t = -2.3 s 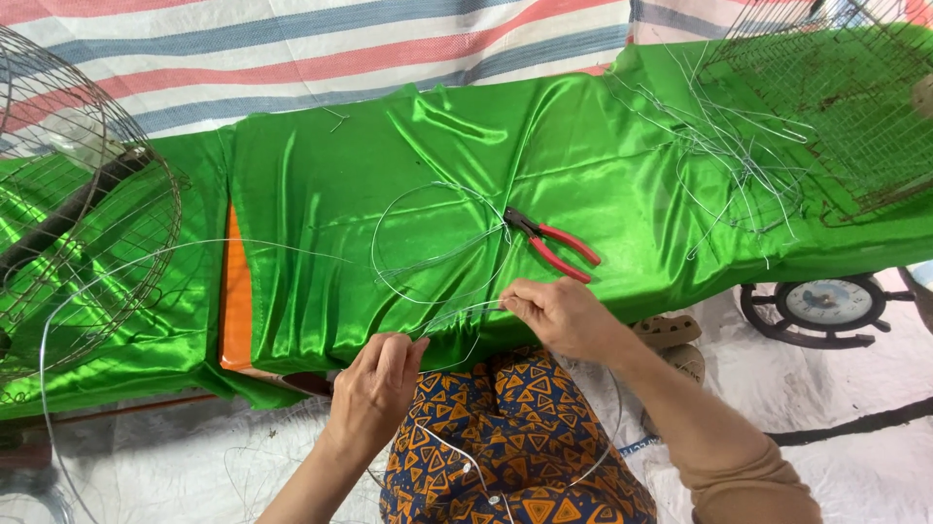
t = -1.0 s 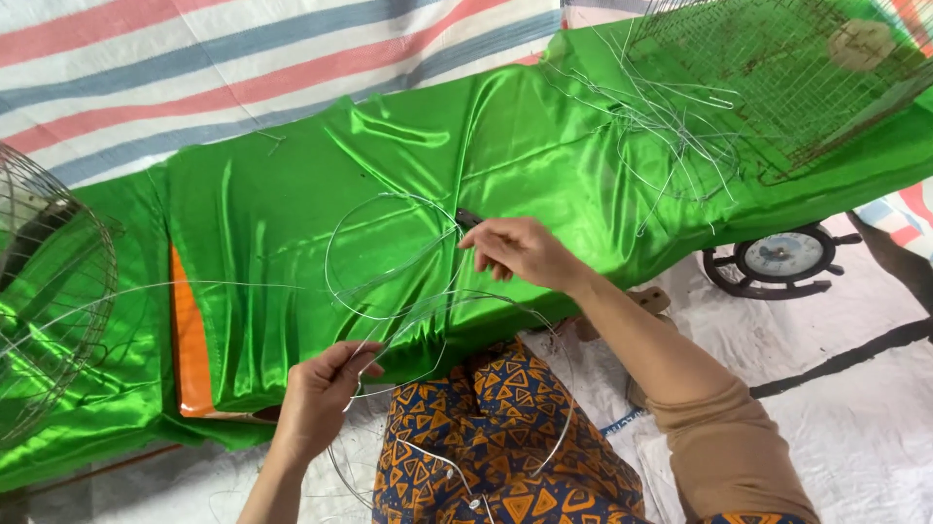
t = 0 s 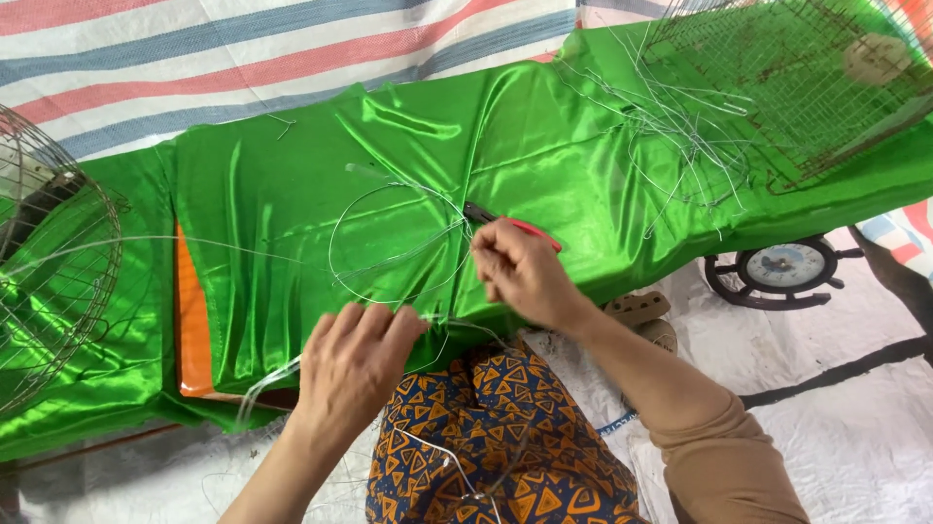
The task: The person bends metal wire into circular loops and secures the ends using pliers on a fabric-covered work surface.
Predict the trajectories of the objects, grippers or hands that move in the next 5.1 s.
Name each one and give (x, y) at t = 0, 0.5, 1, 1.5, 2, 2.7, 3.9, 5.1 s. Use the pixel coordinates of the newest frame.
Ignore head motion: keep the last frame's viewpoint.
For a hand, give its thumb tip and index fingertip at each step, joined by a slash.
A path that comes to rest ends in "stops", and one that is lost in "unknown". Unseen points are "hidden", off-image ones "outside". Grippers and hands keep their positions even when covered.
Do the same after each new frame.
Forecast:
long silver metal wire: (445, 320) (427, 315) (403, 313) (413, 284) (418, 245) (432, 308) (446, 296) (469, 294)
left hand: (404, 328)/(410, 325) (411, 319)/(409, 317) (392, 317)/(388, 326) (370, 295)/(365, 309) (367, 286)/(382, 284) (423, 311)/(422, 311) (391, 323)/(365, 303) (390, 330)/(399, 338)
right hand: (479, 258)/(476, 257) (441, 326)/(435, 344) (414, 319)/(422, 322) (456, 265)/(446, 267) (467, 230)/(456, 218) (439, 314)/(425, 309) (492, 261)/(488, 265) (540, 248)/(536, 250)

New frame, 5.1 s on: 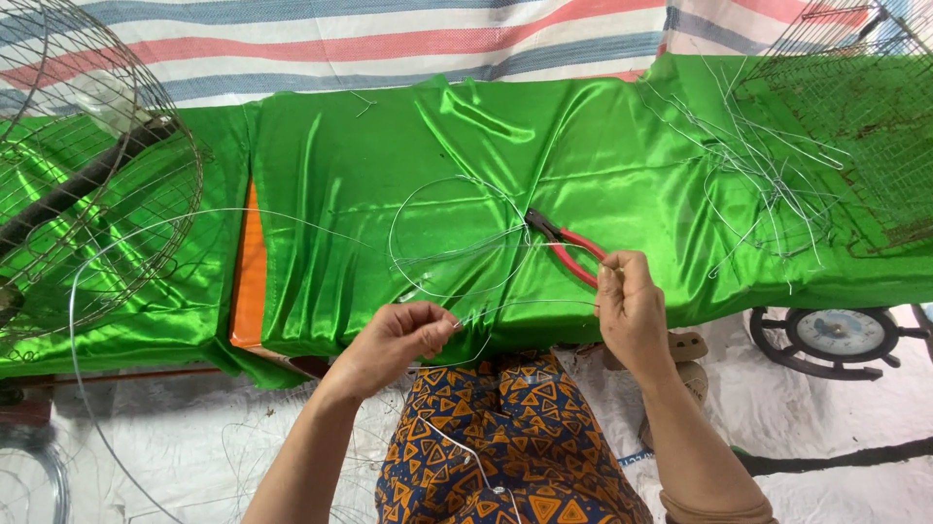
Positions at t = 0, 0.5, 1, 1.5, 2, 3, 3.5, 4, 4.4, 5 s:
long silver metal wire: (528, 303) (588, 371) outside outside (546, 339) (716, 457) outside (667, 457) (676, 431) (658, 430)
left hand: (447, 323)/(453, 333) (357, 284)/(342, 236) (401, 189)/(411, 185) (377, 167)/(389, 151) (411, 185)/(442, 178) (603, 293)/(635, 283) (712, 366)/(745, 377) (631, 309)/(657, 317) (587, 250)/(611, 264) (542, 219)/(566, 228)
right hand: (605, 270)/(600, 271) (730, 216)/(724, 212) (789, 161)/(789, 174) (747, 185)/(745, 189) (681, 223)/(680, 218) (881, 376)/(901, 361) outside outside (915, 518)/(880, 508) outside

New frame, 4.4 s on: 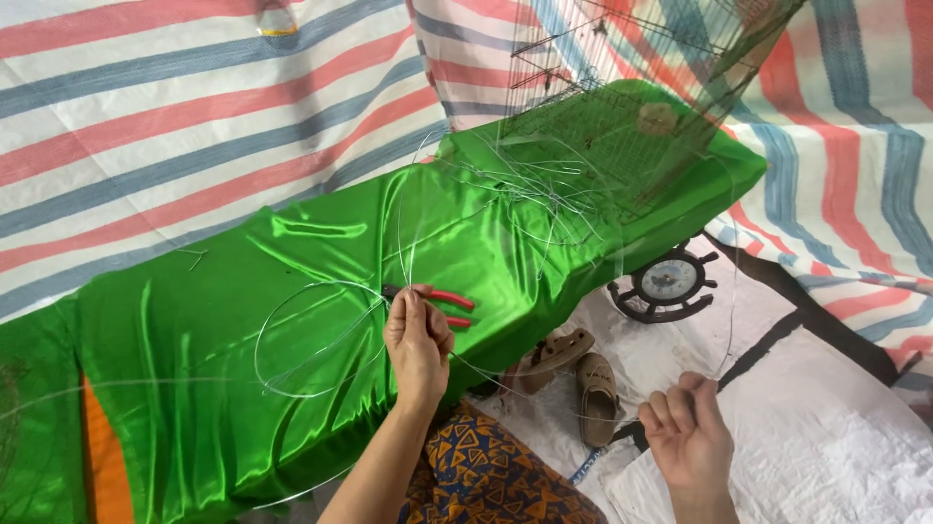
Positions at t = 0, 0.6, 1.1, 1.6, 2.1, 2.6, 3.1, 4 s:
long silver metal wire: (539, 402) (523, 407) (545, 395) (564, 429) (586, 365) (648, 337) (619, 325) (588, 441)
left hand: (412, 294)/(433, 296) (363, 285)/(383, 284) (388, 296)/(405, 290) (470, 304)/(489, 299) (572, 377)/(582, 393) (516, 373)/(526, 390) (529, 374)/(538, 392) (402, 327)/(420, 336)
right hand: (710, 379)/(687, 383) (744, 383)/(717, 378) (764, 371)/(738, 363) (690, 378)/(677, 361) (610, 375)/(603, 372) (774, 364)/(768, 354) (704, 335)/(706, 324) (797, 300)/(796, 303)

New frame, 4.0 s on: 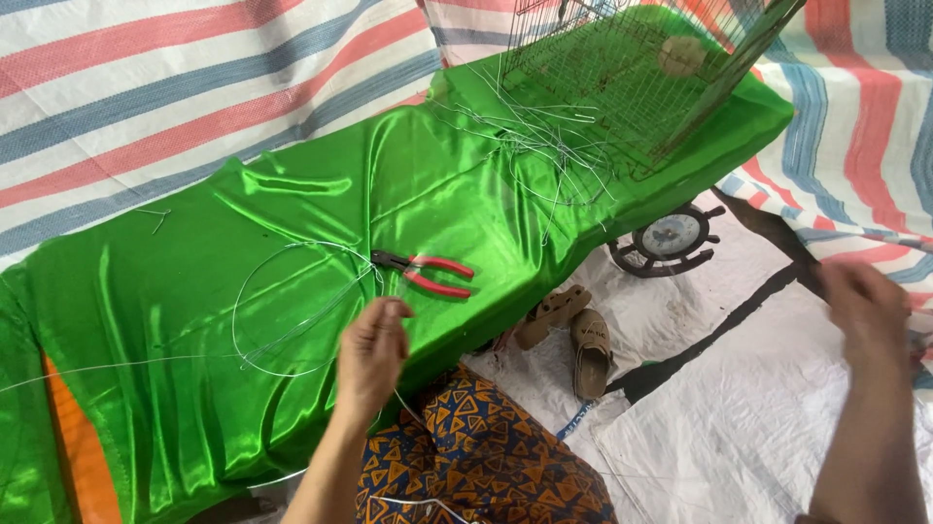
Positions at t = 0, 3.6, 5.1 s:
long silver metal wire: (598, 429) (436, 184) (480, 237)
left hand: (397, 315)/(417, 324) (374, 254)/(401, 248) (399, 251)/(424, 253)
right hand: (824, 276)/(822, 279) (846, 323)/(854, 322) (696, 321)/(692, 324)

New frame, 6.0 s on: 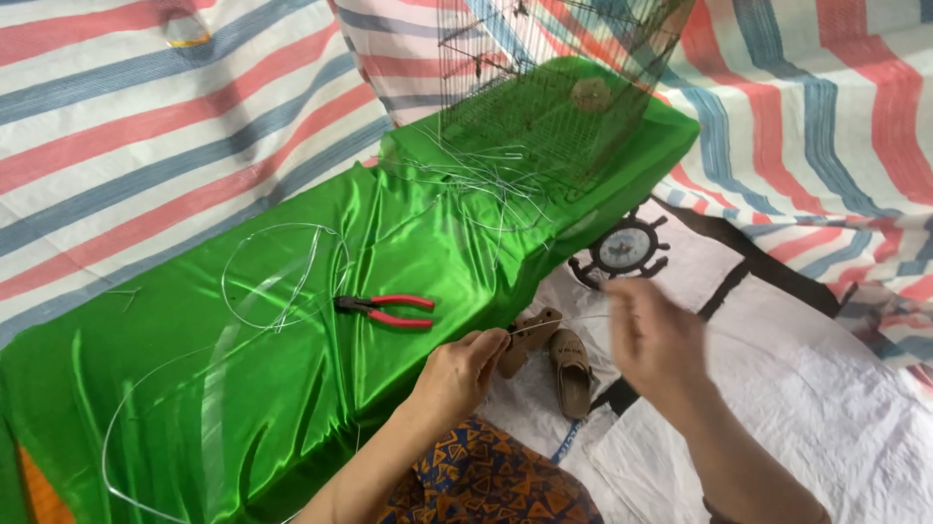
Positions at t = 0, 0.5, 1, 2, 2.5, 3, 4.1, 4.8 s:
long silver metal wire: (561, 320) (552, 322) (562, 342) (550, 305) (542, 258) (508, 282) (497, 321) (477, 331)
left hand: (495, 346)/(505, 340) (476, 343)/(483, 339) (485, 368)/(497, 369) (275, 508)/(293, 513) (419, 407)/(372, 351) (396, 353)/(397, 336) (395, 314)/(343, 253) (384, 292)/(303, 276)
right hand: (620, 295)/(612, 290) (637, 317)/(632, 311) (616, 340)/(614, 339) (641, 302)/(629, 297) (621, 270)/(608, 257) (613, 304)/(612, 246) (622, 347)/(608, 312) (574, 360)/(564, 316)

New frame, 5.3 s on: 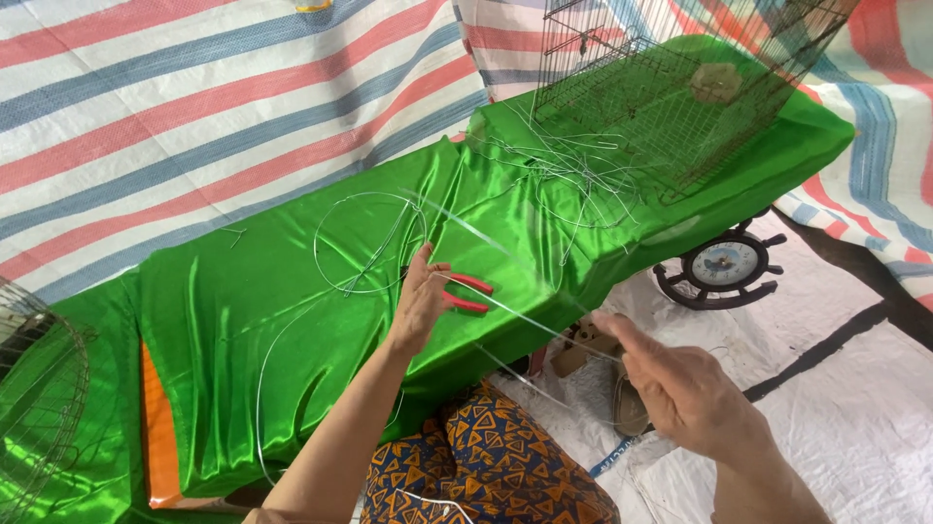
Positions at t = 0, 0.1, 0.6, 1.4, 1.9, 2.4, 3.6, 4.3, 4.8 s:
long silver metal wire: (532, 322) (538, 310) (563, 269) (503, 307) (469, 343) (437, 298) (433, 345) (450, 306) (472, 253)
left hand: (442, 272)/(426, 240) (442, 274)/(437, 243) (466, 341)/(428, 292) (349, 333)/(367, 315) (334, 388)/(375, 393) (244, 369)/(270, 342) (252, 379)/(283, 355) (354, 299)/(384, 300) (402, 317)/(365, 301)
right hand: (631, 368)/(622, 323) (633, 355)/(628, 308) (686, 289)/(684, 243) (576, 321)/(574, 307) (516, 334)/(543, 326) (557, 321)/(579, 313) (545, 347)/(535, 335) (521, 307)/(513, 317) (588, 297)/(578, 285)

